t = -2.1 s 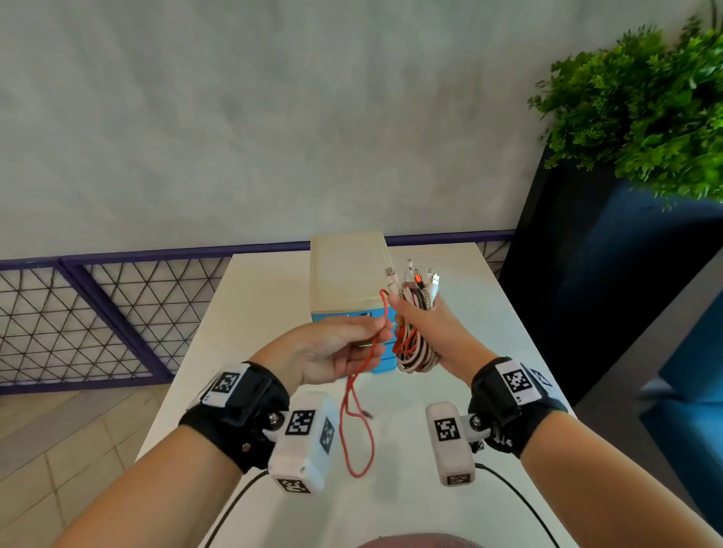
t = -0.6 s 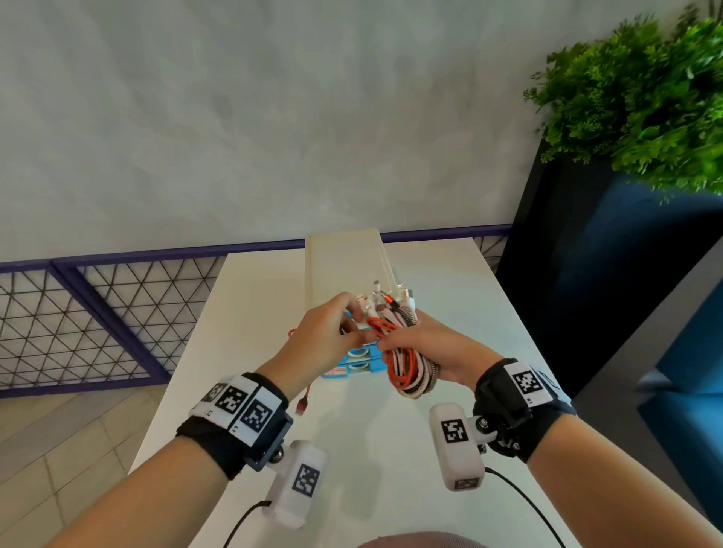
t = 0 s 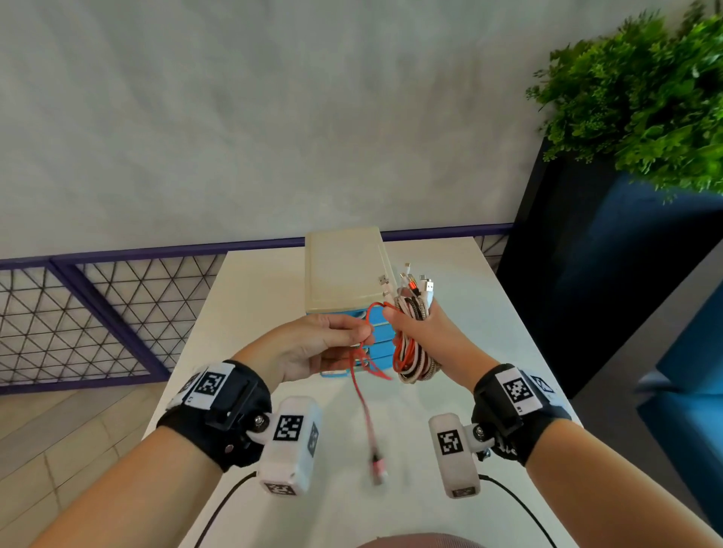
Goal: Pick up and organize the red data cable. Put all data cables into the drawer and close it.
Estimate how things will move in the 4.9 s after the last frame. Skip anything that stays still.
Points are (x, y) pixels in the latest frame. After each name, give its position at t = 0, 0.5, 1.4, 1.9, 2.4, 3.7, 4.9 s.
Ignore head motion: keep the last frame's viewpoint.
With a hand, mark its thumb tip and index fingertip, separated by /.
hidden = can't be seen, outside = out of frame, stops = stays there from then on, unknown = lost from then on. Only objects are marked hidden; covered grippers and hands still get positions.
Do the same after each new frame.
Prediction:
bundle of red, white and black data cables: (412, 336) (410, 326) (438, 299) (403, 332) (426, 331) (387, 388) (359, 374)
left hand: (370, 331)/(373, 330) (387, 330)/(383, 350) (376, 387)/(381, 390) (367, 315)/(372, 316) (336, 326)/(343, 345) (368, 358)/(387, 337) (353, 402)/(359, 385)
right hand: (383, 306)/(388, 299) (389, 317)/(391, 307) (426, 278)/(432, 271) (380, 318)/(373, 309) (400, 321)/(402, 307) (362, 380)/(351, 387) (374, 376)/(370, 363)

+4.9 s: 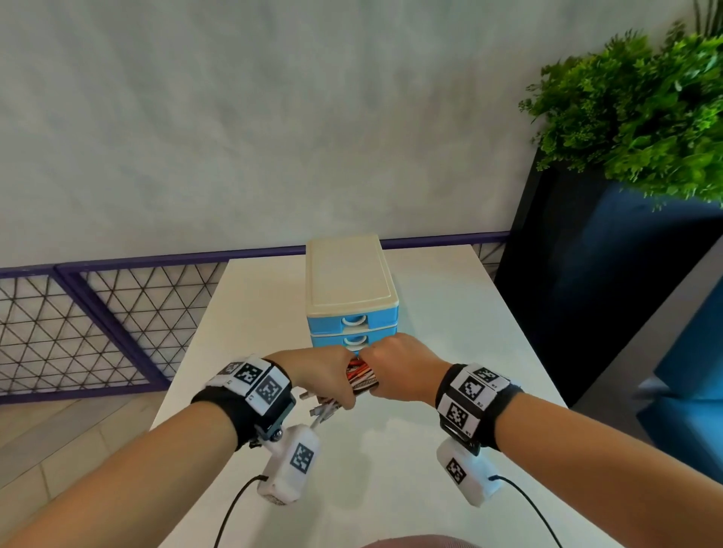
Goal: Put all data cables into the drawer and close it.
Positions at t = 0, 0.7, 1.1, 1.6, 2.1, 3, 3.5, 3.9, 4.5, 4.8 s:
bundle of red, white and black data cables: (358, 376) (346, 335) (373, 313) (372, 343) (354, 331) (359, 335) (351, 339) (349, 334) (354, 340) (349, 336)
blue plastic drawer: (354, 321) (349, 350) stops
left hand: (353, 404)/(358, 388) (320, 316)/(334, 307) (332, 357)/(340, 307) (331, 373)/(346, 304) (331, 370)/(337, 324) (347, 360)/(348, 306) (344, 367)/(346, 303) (330, 366)/(336, 300) (347, 378)/(342, 307) (338, 388)/(342, 308)
right hand: (373, 378)/(369, 366) (367, 352)/(366, 337) (392, 339)/(398, 330) (383, 363)/(401, 353) (373, 346)/(380, 342) (355, 343)/(371, 342) (363, 345)/(357, 311) (351, 370)/(334, 343) (362, 312)/(350, 304) (370, 347)/(339, 341)

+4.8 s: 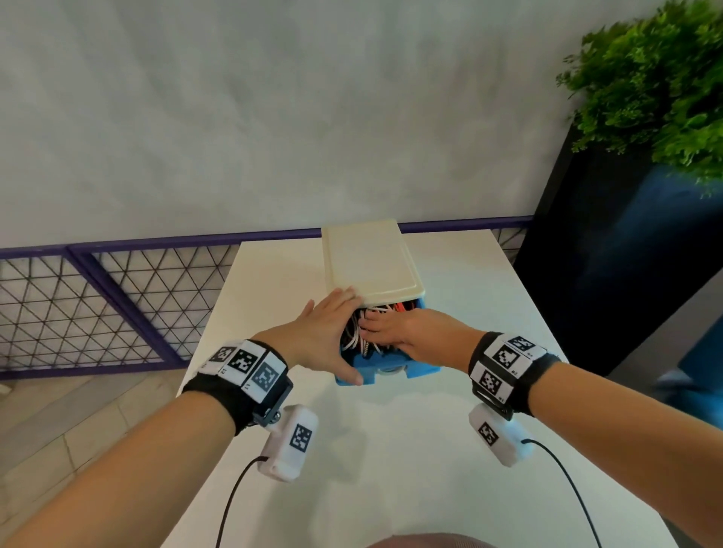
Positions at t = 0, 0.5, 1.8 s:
blue plastic drawer: (385, 354) (382, 352) (379, 317)
left hand: (362, 382)/(365, 298) (355, 378)/(364, 298) (351, 315)/(356, 295)
right hand: (393, 339)/(361, 332) (389, 379)/(381, 295) (391, 310)/(383, 287)

